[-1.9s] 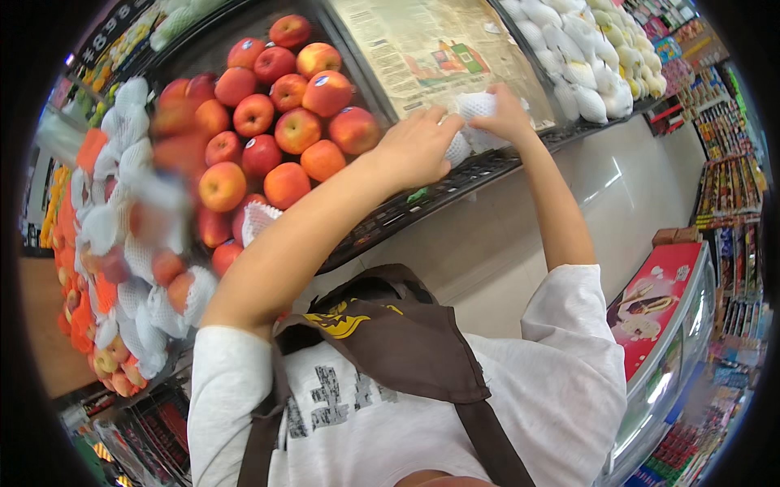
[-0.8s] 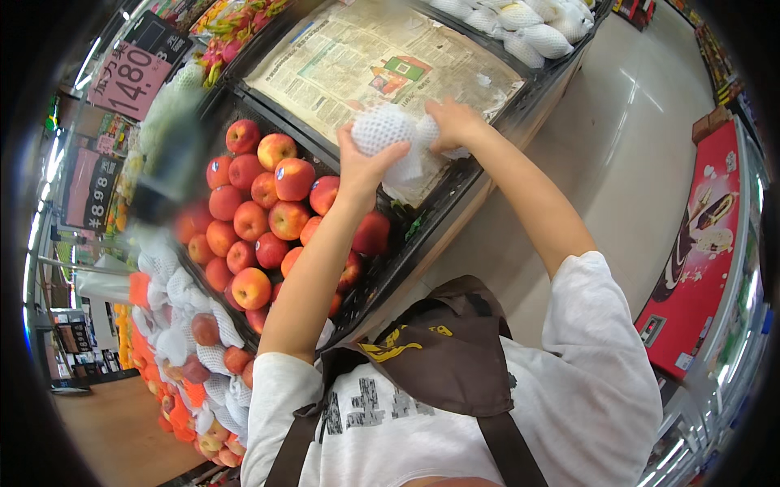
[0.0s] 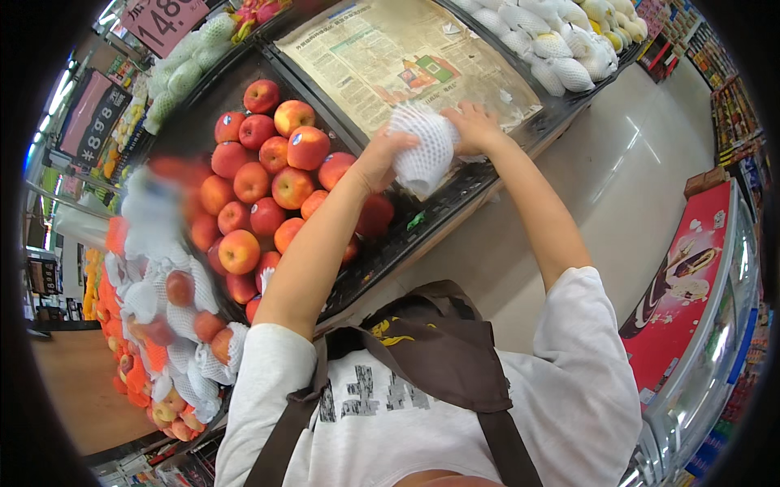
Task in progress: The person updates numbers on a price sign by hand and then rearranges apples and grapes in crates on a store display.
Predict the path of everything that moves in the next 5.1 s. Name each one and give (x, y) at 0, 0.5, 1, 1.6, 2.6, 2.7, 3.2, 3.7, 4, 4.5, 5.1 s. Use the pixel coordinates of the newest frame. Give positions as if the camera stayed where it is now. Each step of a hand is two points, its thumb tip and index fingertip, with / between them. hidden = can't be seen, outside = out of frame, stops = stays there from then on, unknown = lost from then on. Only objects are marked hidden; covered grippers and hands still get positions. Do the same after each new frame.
apple in white foam net: (422, 141) (397, 113) (399, 120) (424, 162) (461, 154) (427, 169) stops
apple in white foam net: hidden hidden hidden hidden (190, 397) (190, 397) (197, 376) (204, 369) (196, 372) (167, 385) (191, 307)
apple in white foam net: hidden hidden hidden hidden (213, 369) (213, 369) (213, 369) (224, 357) (203, 366) (186, 373) (278, 263)
left hand: (418, 136)/(428, 122) (357, 94)/(378, 84) (401, 156)/(375, 78) (432, 178)/(417, 113) (409, 251)/(415, 177) (299, 310)/(283, 246) (215, 376)/(191, 362) (229, 374)/(201, 350) (214, 377)/(191, 349) (175, 396)/(166, 364) (167, 328)/(177, 282)
right hand: (449, 148)/(444, 111) (385, 145)/(400, 74) (398, 157)/(430, 78) (432, 172)/(407, 137) (478, 124)/(454, 92) (454, 100)/(431, 67) (216, 359)/(193, 355) (244, 361)/(214, 342) (221, 369)/(193, 344) (217, 368)/(180, 356) (324, 243)/(302, 259)

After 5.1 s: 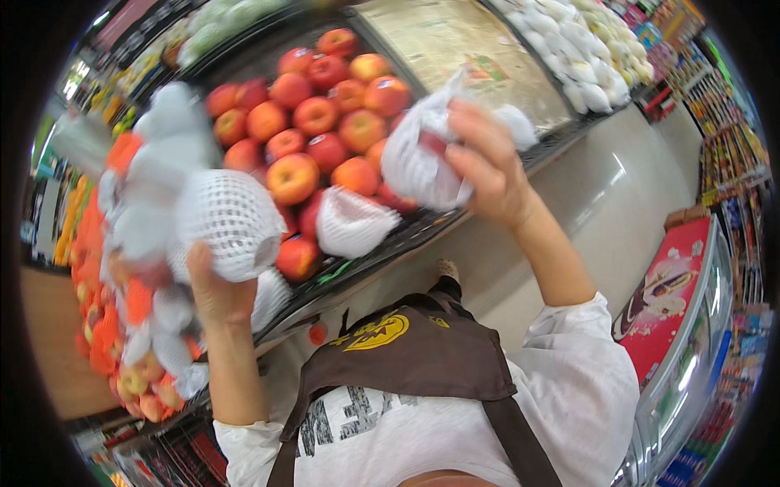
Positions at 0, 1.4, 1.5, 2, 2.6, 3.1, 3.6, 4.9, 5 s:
apple in white foam net: (229, 224) (539, 70) (540, 68) (533, 123) (531, 116) stops
apple in white foam net: (429, 152) (567, 100) (567, 100) (567, 100) (549, 108) stops
red and yellow apple: (292, 178) (292, 178) (292, 178) (292, 178) (292, 178) (292, 178) (294, 180) (398, 35) (391, 29)
left hand: (192, 243)/(211, 194) (519, 50)/(523, 62) (528, 48)/(524, 55) (531, 112)/(516, 70) (533, 141)/(531, 109) (496, 195)/(493, 156) (377, 288)/(368, 252) (342, 256)/(331, 222) (352, 257)/(341, 208)
right hand: (441, 162)/(456, 154) (552, 82)/(528, 48) (549, 87)/(528, 45) (541, 133)/(516, 105) (545, 117)/(533, 95) (531, 80)/(528, 68) (308, 195)/(276, 165) (415, 9)/(389, 19) (405, 7)/(385, 14)

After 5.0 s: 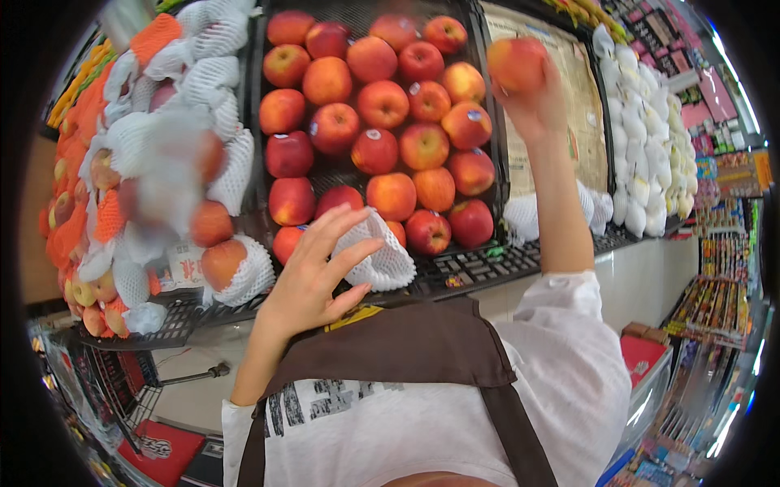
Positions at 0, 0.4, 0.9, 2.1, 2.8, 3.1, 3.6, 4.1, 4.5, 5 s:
empty white foam net sleeve: (378, 252) (346, 249) (286, 271) (291, 256) (290, 255) (290, 255) (288, 255) (296, 239) stops
red and yellow apple: (518, 65) hidden hidden (434, 15) (446, 14) stops
red apple: (290, 29) (290, 29) (290, 29) (290, 29) (290, 29) (290, 29) (290, 29) (300, 13) outside (363, 4)
left hand: (363, 287)/(378, 242) (331, 275)/(336, 256) (283, 291)/(269, 286) (290, 275)/(281, 279) (292, 274)/(283, 277) (290, 274)/(283, 278) (299, 276)/(288, 278) (308, 257)/(293, 255) stops
right hand: (547, 55)/(520, 43) outside outside outside (376, 30)/(375, 18) (390, 31)/(385, 13) (292, 9)/outside (296, 13)/outside outside (354, 6)/outside

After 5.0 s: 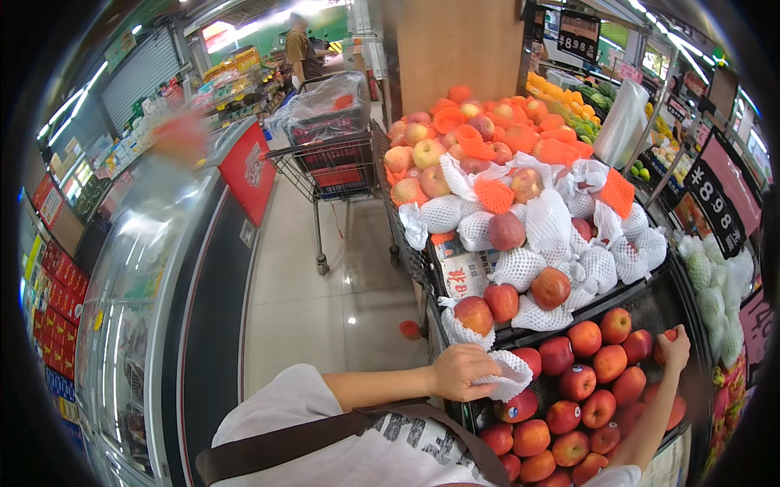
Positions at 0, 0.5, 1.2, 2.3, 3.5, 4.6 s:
empty white foam net sleeve: (506, 375) (498, 373) (496, 373) (497, 370) (496, 373) (463, 337)
red apple: (667, 345) (658, 350) (656, 358) stops
left hand: (493, 385)/(496, 374) (485, 379)/(487, 371) (482, 377)/(482, 371) (484, 378)/(484, 371) (481, 378)/(484, 372) (445, 332)/(454, 309)
right hand: (663, 338)/(676, 329) (657, 339)/(672, 336) (627, 355)/(636, 324) (602, 374)/(600, 343) (580, 379)/(595, 359) (567, 378)/(576, 360)

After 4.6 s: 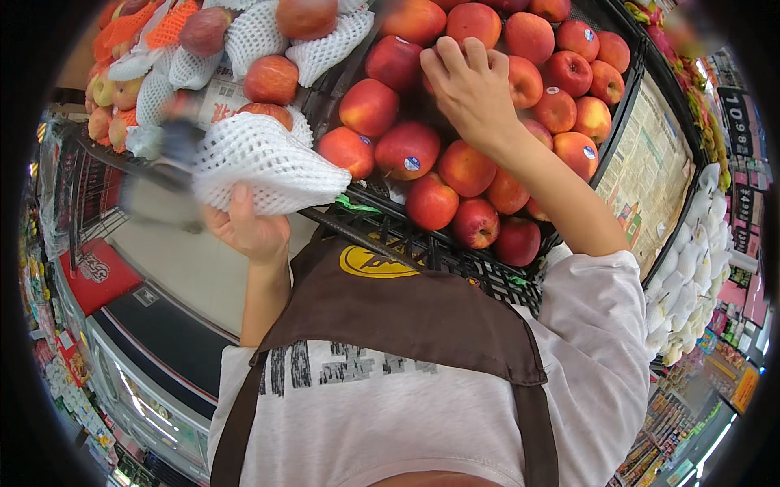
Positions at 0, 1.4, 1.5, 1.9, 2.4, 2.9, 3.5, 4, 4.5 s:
empty white foam net sleeve: (262, 167) (332, 162) (329, 162) (348, 178) (314, 205) (300, 206) (316, 194) (306, 207) (311, 205)
red apple with blue sticker: (407, 151) (425, 139) (422, 139) (427, 136) (434, 132) (416, 140) (425, 133) (431, 128) (423, 137)
left hand: (238, 190)/(219, 160) (311, 173)/(301, 159) (311, 172)/(301, 158) (326, 183)/(323, 165) (304, 210)/(302, 189) (293, 213)/(292, 193) (307, 206)/(298, 188) (296, 208)/(290, 192) (298, 201)/(298, 187)
right hand: (446, 79)/(436, 53) (422, 160)/(424, 110) (417, 157)/(419, 105) (429, 158)/(419, 120) (419, 145)/(442, 101) (414, 155)/(425, 98) (424, 151)/(438, 94) (424, 148)/(436, 94) (443, 218)/(447, 169)

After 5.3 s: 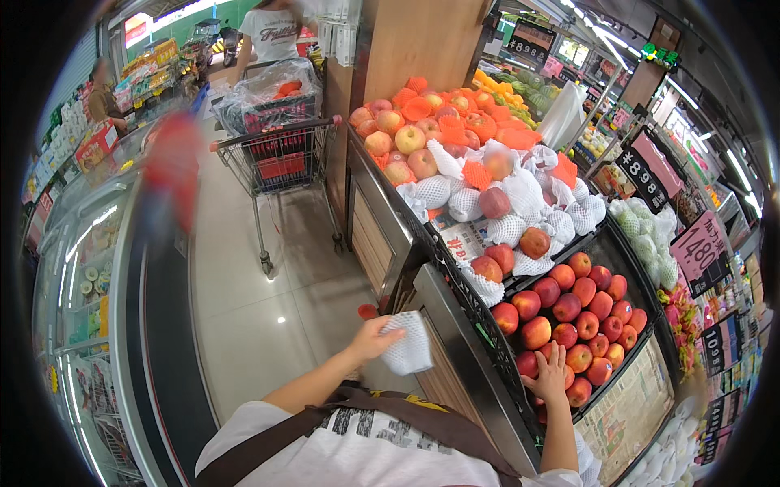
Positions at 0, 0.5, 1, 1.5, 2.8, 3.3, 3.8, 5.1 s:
empty white foam net sleeve: (407, 342) (328, 331) (217, 231) (225, 104) hidden hidden hidden hidden
left hand: (404, 334)/(406, 327) (322, 323)/(326, 315) (183, 262)/(183, 269) (159, 208)/(162, 220) (197, 132)/(195, 137) (209, 123)/(208, 127) (207, 118)/(206, 121) (165, 137)/(164, 139)
right hand: (523, 377)/(542, 352) (322, 325)/(337, 296) (222, 225)/(224, 218) (232, 102)/(232, 93) (208, 96)/(207, 95) (212, 89)/(212, 88) (210, 93)/(212, 92) (216, 110)/(221, 114)

